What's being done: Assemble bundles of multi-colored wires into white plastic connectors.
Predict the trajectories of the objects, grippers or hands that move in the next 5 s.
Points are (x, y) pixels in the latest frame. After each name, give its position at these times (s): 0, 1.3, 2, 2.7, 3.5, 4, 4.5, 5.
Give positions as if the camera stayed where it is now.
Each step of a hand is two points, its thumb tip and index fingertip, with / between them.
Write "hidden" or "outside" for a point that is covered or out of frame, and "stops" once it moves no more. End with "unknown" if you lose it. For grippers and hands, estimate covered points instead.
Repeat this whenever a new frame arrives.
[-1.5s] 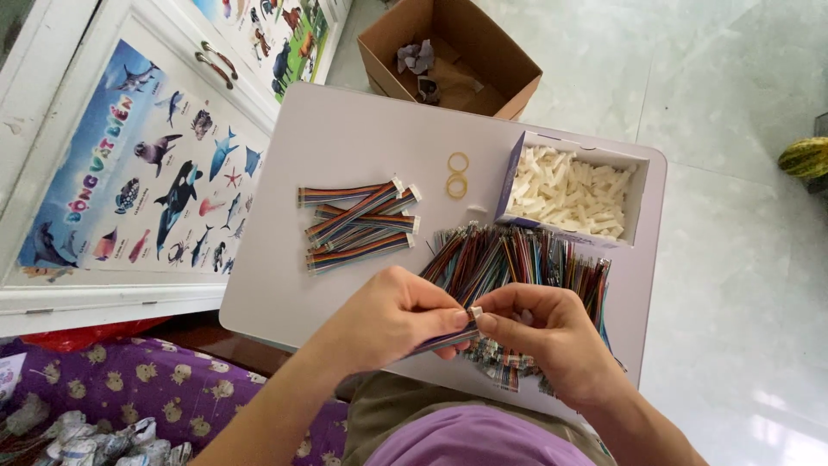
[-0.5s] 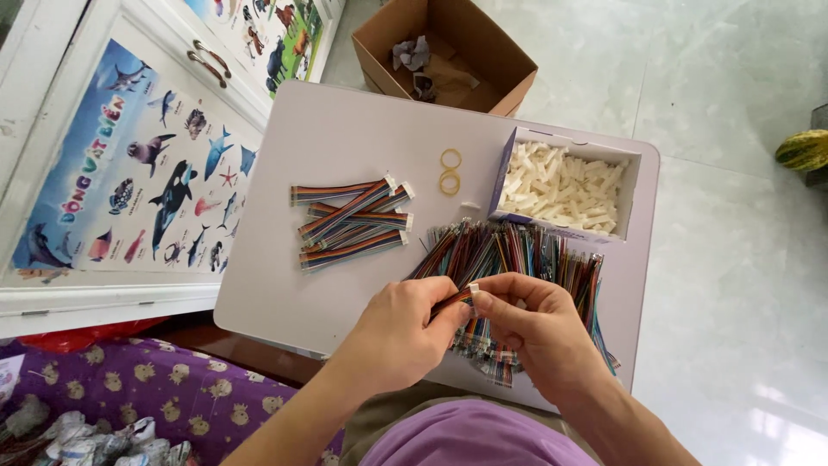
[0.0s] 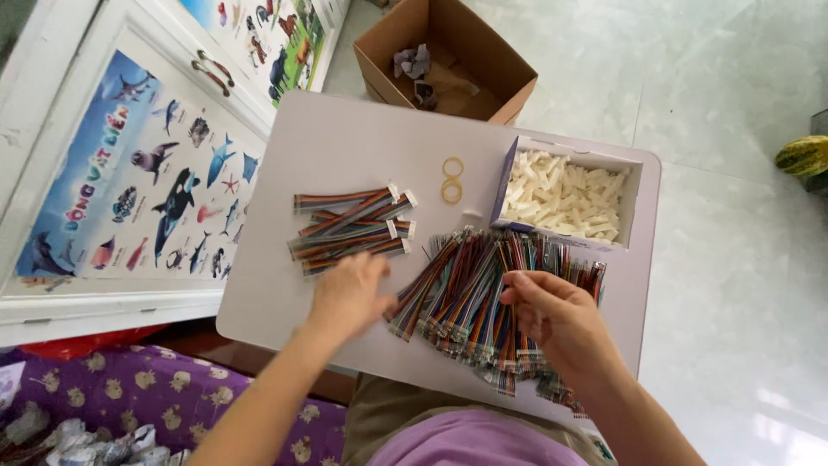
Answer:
multi-colored ribbon cable: (417, 287) (451, 285) (451, 357) (445, 364) (417, 347) (414, 377) (397, 374) (396, 370)
white plastic connector: hidden hidden hidden hidden (500, 316) (473, 319) (479, 328) (477, 331)
left hand: (394, 300)/(383, 270) (461, 316)/(473, 315) (487, 310)/(495, 318) (482, 316)/(490, 325) (457, 303)/(468, 316) (465, 338)/(478, 345) (459, 344)/(463, 357) (461, 347)/(461, 358)
right hand: (523, 276)/(508, 277) (462, 356)/(464, 373) (509, 280)/(487, 296) (506, 275)/(501, 313) (502, 289)/(474, 269) (491, 302)/(473, 295) (496, 324)/(478, 319) (497, 323)/(478, 318)

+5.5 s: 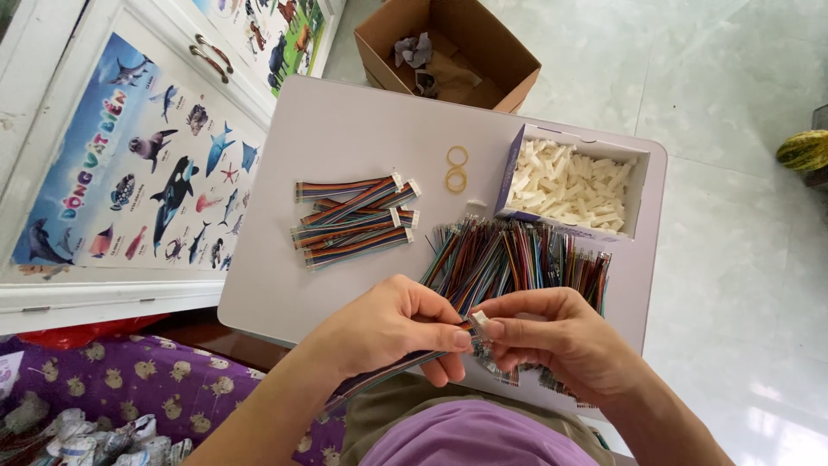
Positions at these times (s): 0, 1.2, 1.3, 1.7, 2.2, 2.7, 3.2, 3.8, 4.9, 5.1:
multi-colored ribbon cable: (401, 364) (431, 333) (431, 329) (410, 302) (354, 213) stops
multi-colored ribbon cable: hidden hidden hidden hidden (433, 274) (446, 275) (442, 262) (425, 285) (441, 368) (440, 370)
white plastic connector: (481, 324) (462, 332) (461, 328) (456, 285) (396, 186) stops
left hand: (464, 338)/(464, 350) (454, 348)/(452, 361) (455, 342)/(451, 358) (435, 289)/(435, 295) (412, 323)/(399, 302) (450, 320)/(463, 312) (465, 314)/(481, 307) (423, 252)/(444, 263) (475, 317)/(486, 324) (480, 320)/(493, 323)
right hand: (496, 321)/(478, 314) (470, 336)/(466, 335) (469, 332)/(464, 332) (491, 302)/(475, 303) (483, 304)/(466, 316) (451, 334)/(442, 352) (465, 333)/(458, 350) (460, 357)/(461, 375) (508, 279)/(468, 291) (484, 286)/(459, 295)

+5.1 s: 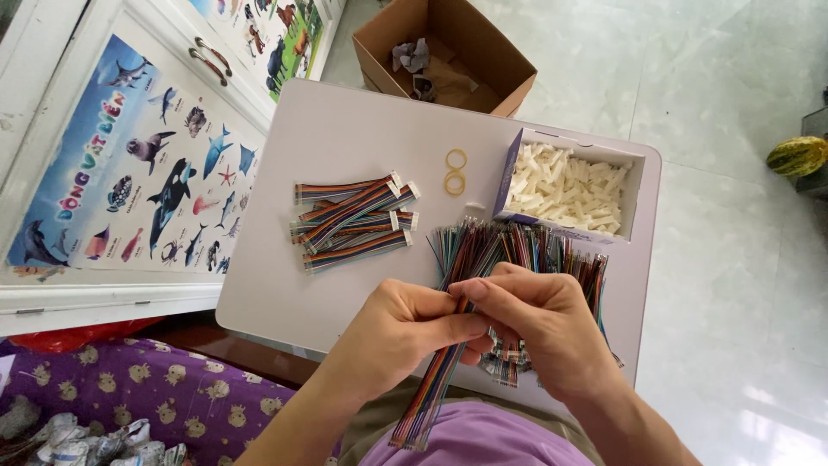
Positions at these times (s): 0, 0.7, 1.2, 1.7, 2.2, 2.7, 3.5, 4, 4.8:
multi-colored ribbon cable: (437, 370) (419, 386) (405, 380) (406, 358) (303, 333) (256, 335) (342, 353) (383, 340) (372, 353)
white plastic connector: hidden (484, 318) (466, 333) (483, 355) (385, 329) (302, 307) hidden hidden (449, 317)
left hand: (477, 320)/(491, 323) (464, 340)/(475, 352) (452, 342)/(465, 349) (453, 356)/(461, 361) (291, 293)/(303, 293) (231, 296)/(243, 293) (358, 308)/(371, 314) (412, 298)/(425, 307) (430, 323)/(432, 339)
right hand: (482, 286)/(457, 295) (495, 302)/(479, 258) (474, 325)/(449, 316) (473, 314)/(453, 316) (416, 311)/(414, 305) (466, 267)/(461, 260) (401, 306)/(399, 297) (426, 296)/(410, 295) (462, 306)/(442, 303)

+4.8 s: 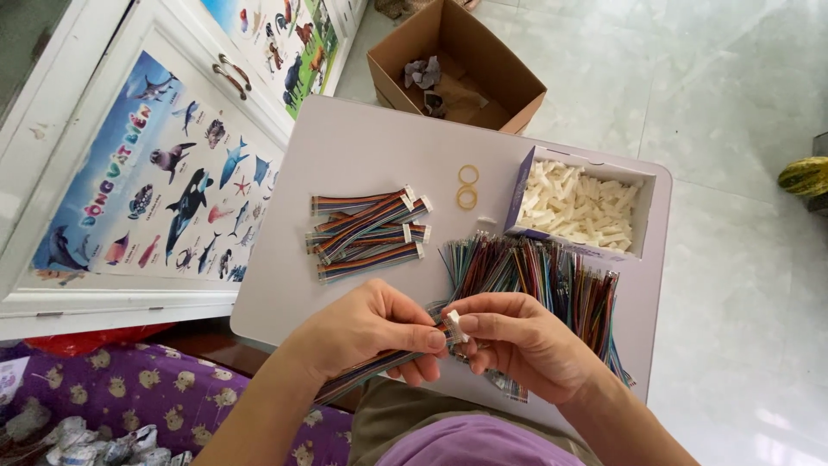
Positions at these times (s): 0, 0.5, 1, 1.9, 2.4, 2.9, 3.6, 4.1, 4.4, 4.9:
multi-colored ribbon cable: (382, 362) (376, 356) (377, 358) (412, 339) (402, 280) (371, 263) stops
multi-colored ribbon cable: hidden hidden hidden hidden hidden hidden (526, 305) (495, 297) (490, 292) (475, 277)
white plastic connector: (455, 328) (455, 325) (454, 322) (449, 329) (445, 267) (420, 251) stops
handful of white plastic connectors: hidden hidden hidden hidden hidden hidden (599, 202) (598, 202) (603, 212) (600, 228)
left hand: (438, 333)/(439, 349) (439, 332)/(436, 346) (443, 330)/(441, 344) (441, 342)/(443, 357) (418, 288)/(411, 296) (511, 349)/(499, 329) (522, 343)/(521, 312) (485, 336)/(493, 334) (486, 332)/(494, 335) (484, 322)/(486, 332)
right hand: (469, 317)/(449, 314) (469, 319)/(451, 314) (464, 318)/(451, 317) (458, 334)/(450, 331) (547, 243)/(538, 236) (552, 223)/(576, 200) (576, 193)/(575, 200) (604, 166)/(595, 169) (602, 166)/(584, 173) (586, 185)/(569, 205)

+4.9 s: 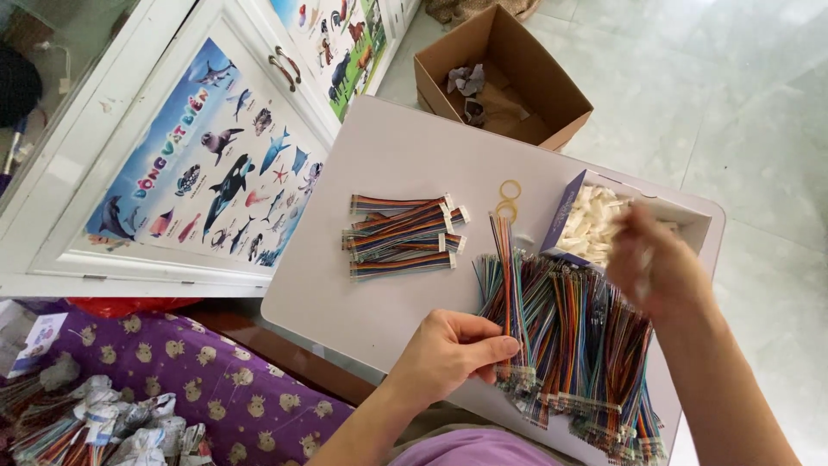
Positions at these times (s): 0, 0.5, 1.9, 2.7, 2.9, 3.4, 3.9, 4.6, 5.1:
multi-colored ribbon cable: (510, 298) (482, 280) (470, 366) (457, 368) (450, 374) (453, 381) (443, 378) (421, 373) (422, 371)
handful of white plastic connectors: (643, 265) hidden hidden (543, 354) (537, 346) (534, 372) (550, 376) (558, 380) (557, 381)
left hand: (514, 345)/(513, 355) (498, 329)/(510, 325) (509, 328)/(513, 338) (492, 322)/(502, 334) (485, 325)/(498, 335) (494, 341)/(505, 352) (492, 345)/(501, 353) (480, 356)/(478, 369) (482, 353)/(480, 366)
right hand: (634, 219)/(612, 236) (505, 347)/(500, 364) (517, 303)/(500, 316) (526, 300)/(500, 301) (537, 308)/(510, 298) (512, 325)/(495, 317) (511, 325)/(491, 326) (514, 342)/(495, 334) (514, 339)/(496, 332)

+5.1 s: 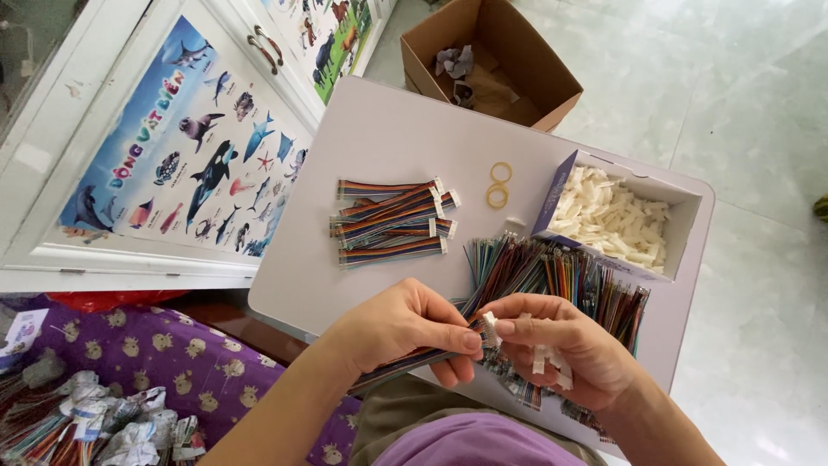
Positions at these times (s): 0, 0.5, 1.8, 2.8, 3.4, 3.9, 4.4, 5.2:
multi-colored ribbon cable: (414, 359) (410, 357) (409, 371) (406, 370) stops
handful of white plastic connectors: (550, 364) (547, 355) (546, 367) (541, 368) stops
white plastic connector: (490, 329) (487, 334) (494, 354) (487, 346) stops
left hand: (474, 338)/(473, 352) (470, 340)/(469, 354) (468, 359)/(470, 372) (468, 355)/(471, 365) (467, 354)/(467, 364) (464, 353)/(469, 359) (465, 353)/(467, 358) (470, 358)/(472, 364)
right hand: (507, 323)/(488, 317) (501, 331)/(487, 324) (508, 347)/(492, 340) (500, 342)/(486, 338) (494, 343)/(481, 338) (492, 342)/(478, 337) (489, 345)/(478, 340) (498, 345)/(485, 341)

